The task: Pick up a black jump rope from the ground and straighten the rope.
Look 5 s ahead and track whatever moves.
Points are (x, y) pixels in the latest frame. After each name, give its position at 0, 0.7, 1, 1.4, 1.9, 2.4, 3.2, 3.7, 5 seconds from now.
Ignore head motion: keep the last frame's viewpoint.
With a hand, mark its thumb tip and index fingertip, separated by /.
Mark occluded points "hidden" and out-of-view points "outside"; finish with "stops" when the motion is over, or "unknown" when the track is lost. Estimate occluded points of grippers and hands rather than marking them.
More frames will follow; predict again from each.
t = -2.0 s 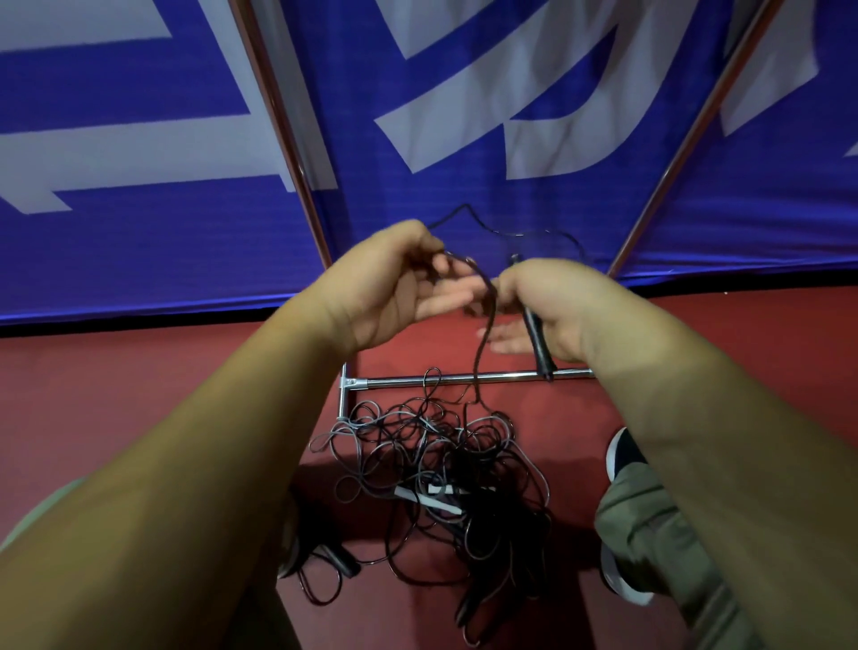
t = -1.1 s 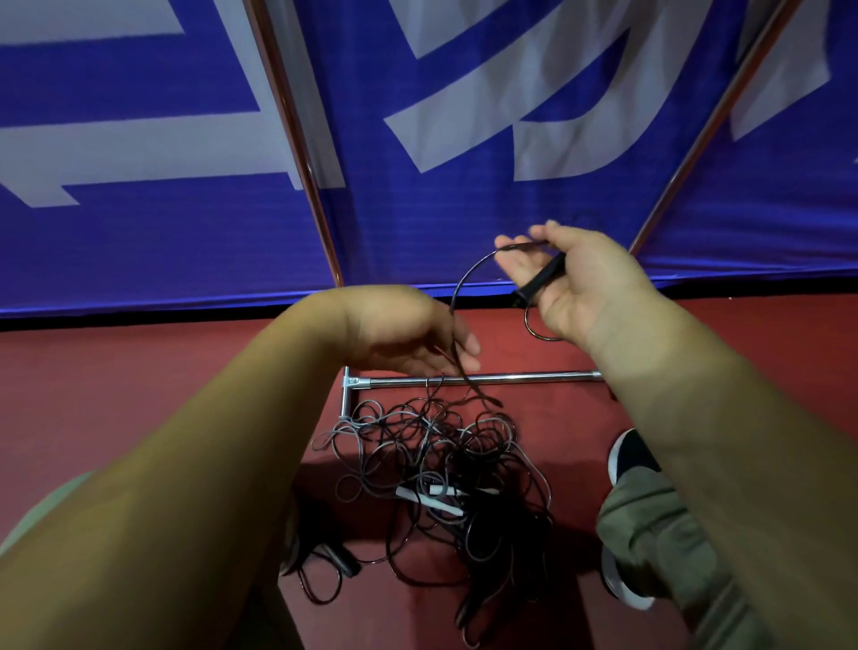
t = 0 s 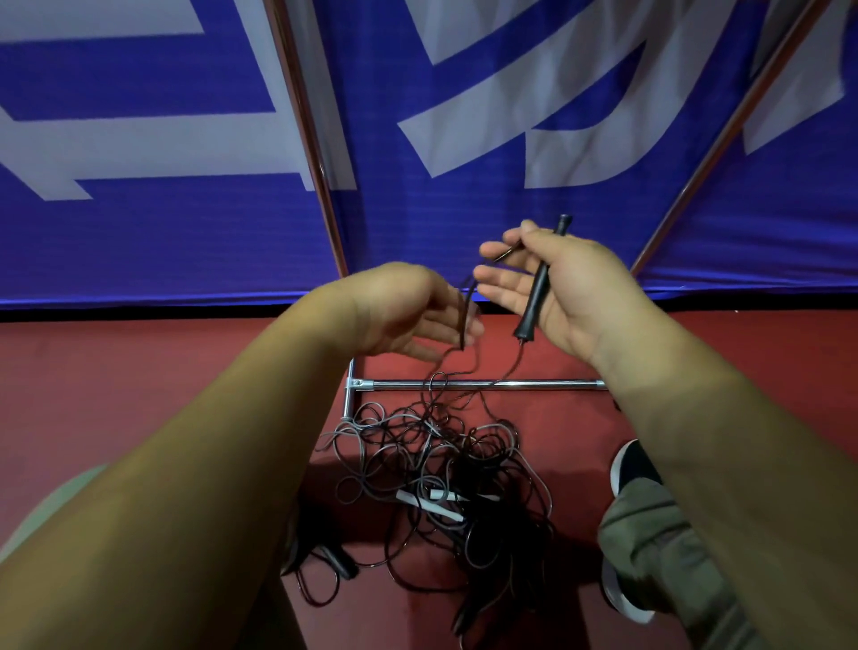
black jump rope: (539, 288) (546, 332) (523, 339) (535, 290) (553, 343) (522, 335) (561, 332) (524, 341) (527, 333)
left hand: (451, 303)/(476, 315) (458, 242)/(472, 238) (404, 218)/(413, 216) (438, 337)/(472, 328) (464, 271)/(482, 274) (407, 266)/(426, 253) (497, 299)/(503, 303) (418, 250)/(439, 256) (403, 250)/(415, 292)
right hand: (522, 226)/(505, 240) (519, 308)/(488, 302) (476, 308)/(452, 320) (506, 238)/(488, 237) (513, 323)/(481, 321) (481, 305)/(463, 312) (530, 312)/(506, 310) (484, 319)/(464, 324) (477, 289)/(470, 314)

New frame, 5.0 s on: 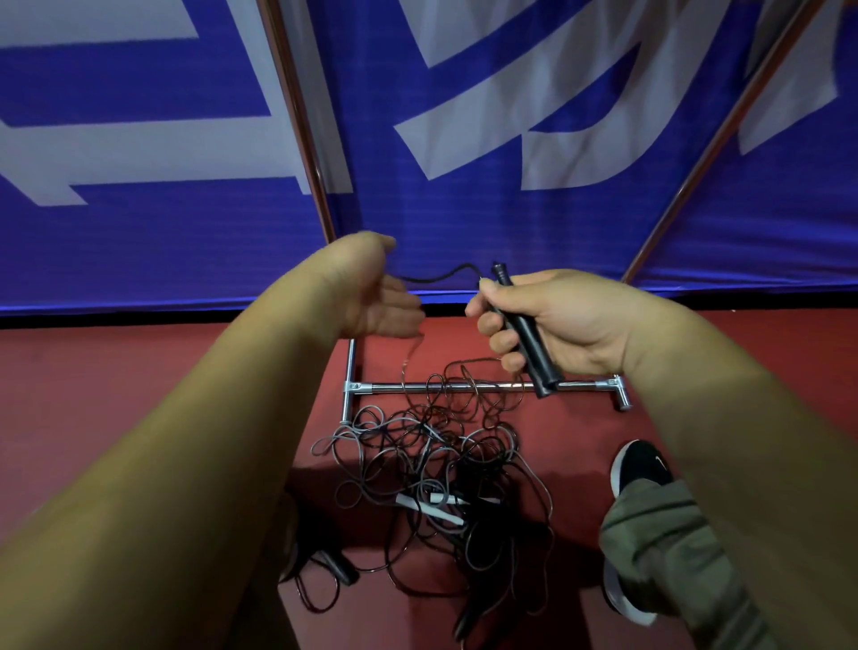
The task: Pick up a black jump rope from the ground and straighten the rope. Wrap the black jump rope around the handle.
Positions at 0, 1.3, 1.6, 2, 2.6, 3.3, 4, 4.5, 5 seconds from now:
black jump rope: (526, 335) (486, 261) (499, 249) (539, 217) (590, 192) (502, 253) (498, 254) (488, 268) (526, 214)
left hand: (401, 254)/(413, 296) (446, 236)/(451, 257) (462, 239)/(464, 246) (473, 331)/(465, 335) (430, 351)/(384, 358) (476, 221)/(476, 249) (453, 234)/(471, 211) (464, 235)/(471, 213) (488, 328)/(510, 311)
right hand: (475, 292)/(469, 317) (493, 283)/(494, 289) (499, 267)/(509, 284) (522, 240)/(519, 253) (557, 226)/(565, 228) (497, 274)/(514, 298) (499, 286)/(486, 285) (470, 288)/(480, 291) (489, 225)/(480, 243)

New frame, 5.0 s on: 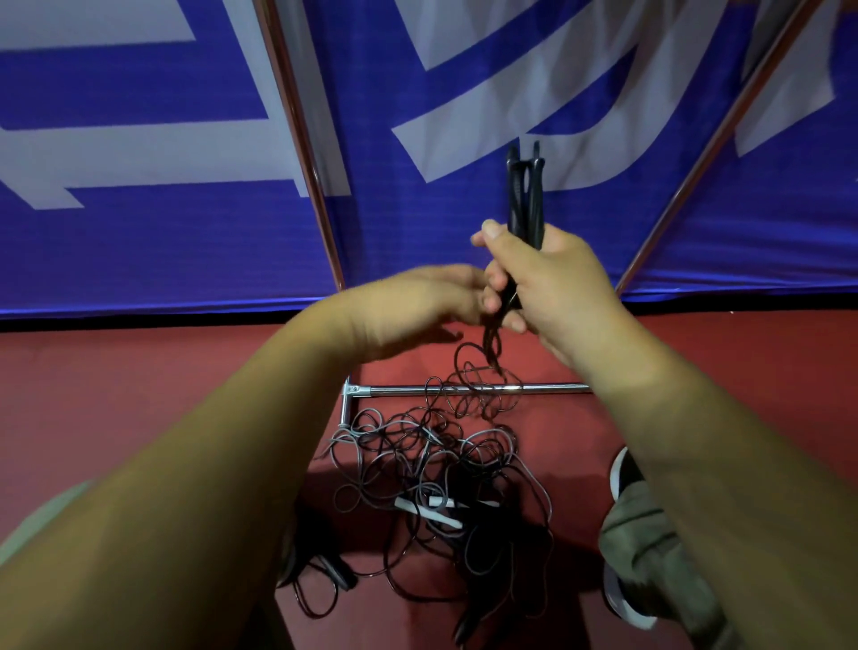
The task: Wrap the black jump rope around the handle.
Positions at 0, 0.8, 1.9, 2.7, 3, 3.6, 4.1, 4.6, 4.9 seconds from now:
black jump rope: (524, 217) (589, 207) (479, 301) (488, 327) (503, 282) (506, 266) (485, 279) (501, 284) (499, 280)
left hand: (486, 331)/(508, 314) (475, 336)/(419, 375) (432, 291)/(447, 290) (461, 324)/(467, 315) (447, 316)/(439, 323) (507, 227)/(495, 301) (485, 248)/(478, 276) (484, 256)/(481, 317) (483, 296)/(483, 337)
right hand: (487, 228)/(478, 246) (550, 206)/(533, 221) (462, 336)/(466, 348) (493, 363)/(493, 356) (495, 307)/(487, 301) (498, 283)/(491, 276) (467, 308)/(474, 272) (507, 306)/(504, 306) (511, 306)/(508, 320)

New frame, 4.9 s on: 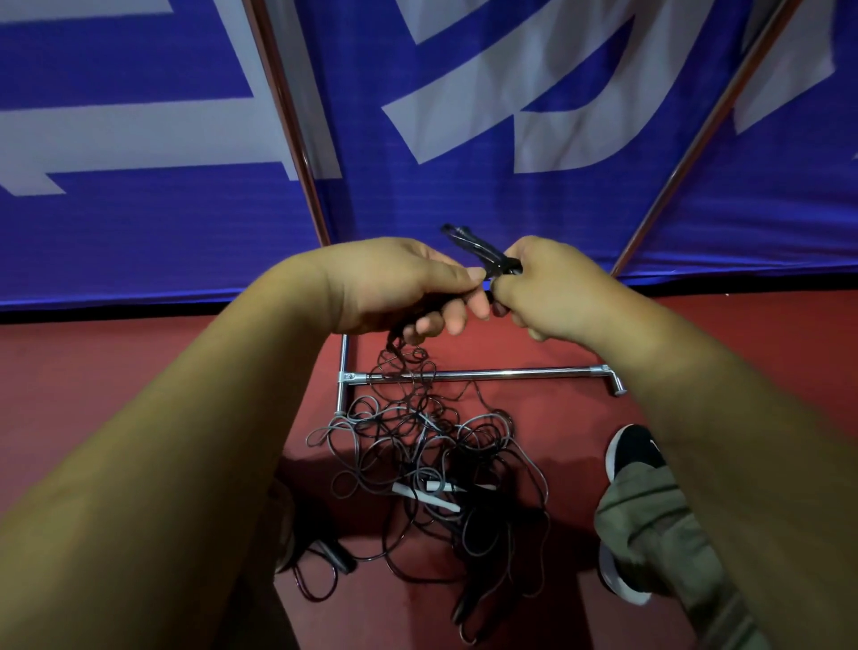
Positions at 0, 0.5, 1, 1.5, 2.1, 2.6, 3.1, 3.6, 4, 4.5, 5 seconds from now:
black jump rope: (493, 260) (476, 256) (459, 258) (454, 337) (466, 311) (468, 307) (464, 253) (476, 229) (491, 220) (516, 212) (452, 259)
left hand: (477, 277)/(478, 318) (467, 321)/(481, 342) (471, 319)/(469, 334) (445, 290)/(449, 280) (460, 288)/(461, 284) (466, 283)/(470, 287) (440, 298)/(432, 314) (461, 314)/(453, 301) (475, 286)/(435, 291) (462, 256)/(468, 282) (439, 283)/(449, 287)
right hand: (506, 288)/(503, 302) (476, 294)/(459, 274) (470, 283)/(439, 285) (487, 362)/(482, 358) (486, 347)/(479, 341) (478, 336)/(481, 345) (454, 270)/(469, 276) (468, 234)/(476, 254) (479, 235)/(486, 243) (503, 202)/(508, 211) (458, 287)/(473, 294)

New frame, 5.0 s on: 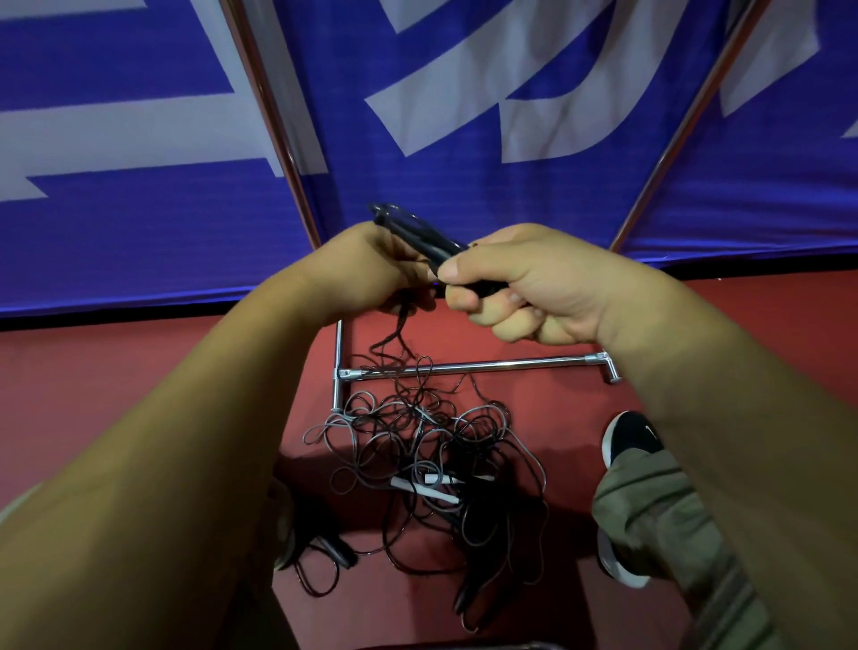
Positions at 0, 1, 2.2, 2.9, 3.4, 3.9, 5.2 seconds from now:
black jump rope: (437, 251) (462, 271) (456, 225) (461, 220) (467, 231) (478, 240) (455, 227)
left hand: (426, 275)/(437, 279) (426, 309)/(429, 293) (433, 188)/(446, 203) (436, 183)/(451, 202) (446, 199)/(446, 228) (434, 270)/(452, 294) (434, 298)/(430, 305)
right hand: (444, 278)/(458, 285) (467, 297)/(471, 306) (439, 251)/(435, 257) (446, 247)/(447, 249) (450, 258)/(454, 266) (471, 271)/(465, 275) (443, 240)/(457, 256)

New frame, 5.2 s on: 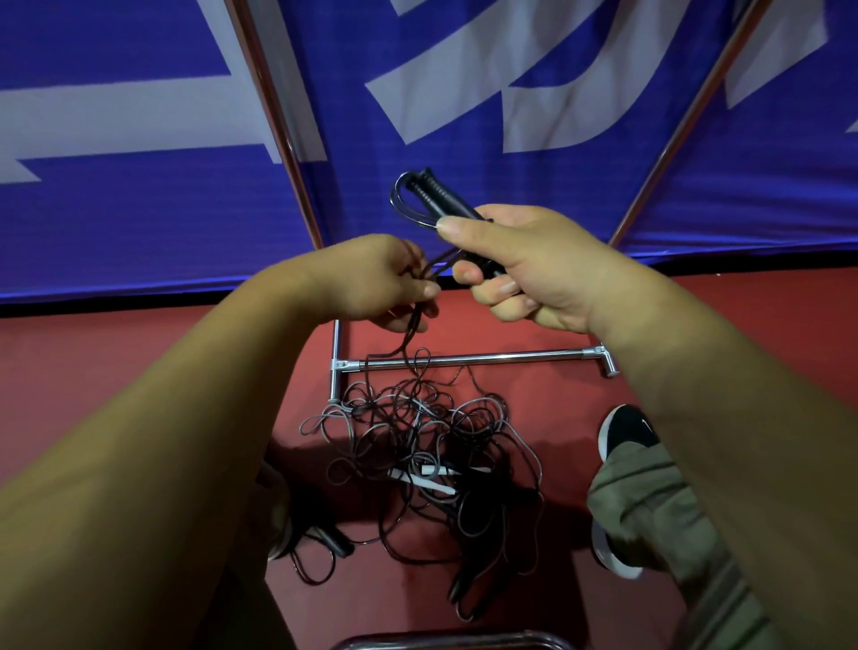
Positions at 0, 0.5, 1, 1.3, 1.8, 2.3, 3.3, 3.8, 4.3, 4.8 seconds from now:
black jump rope: (456, 214) (439, 305) (461, 310) (468, 266) (470, 226) (484, 201) (507, 188) (497, 206) (492, 200) (514, 193)
left hand: (434, 288)/(429, 295) (436, 260)/(437, 251) (397, 267)/(444, 272) (409, 308)/(426, 285) (429, 280)/(427, 295) (444, 237)/(435, 248) (429, 170)/(456, 198) (434, 262)/(433, 263) (449, 262)/(445, 270) (441, 248)/(453, 248)
right hand: (444, 227)/(458, 244) (450, 347)/(463, 347) (479, 343)/(473, 330) (478, 298)/(473, 300) (458, 256)/(455, 255) (491, 159)/(453, 211) (505, 164)/(500, 198) (478, 181)/(486, 200) (487, 170)/(474, 199) (510, 157)/(491, 195)

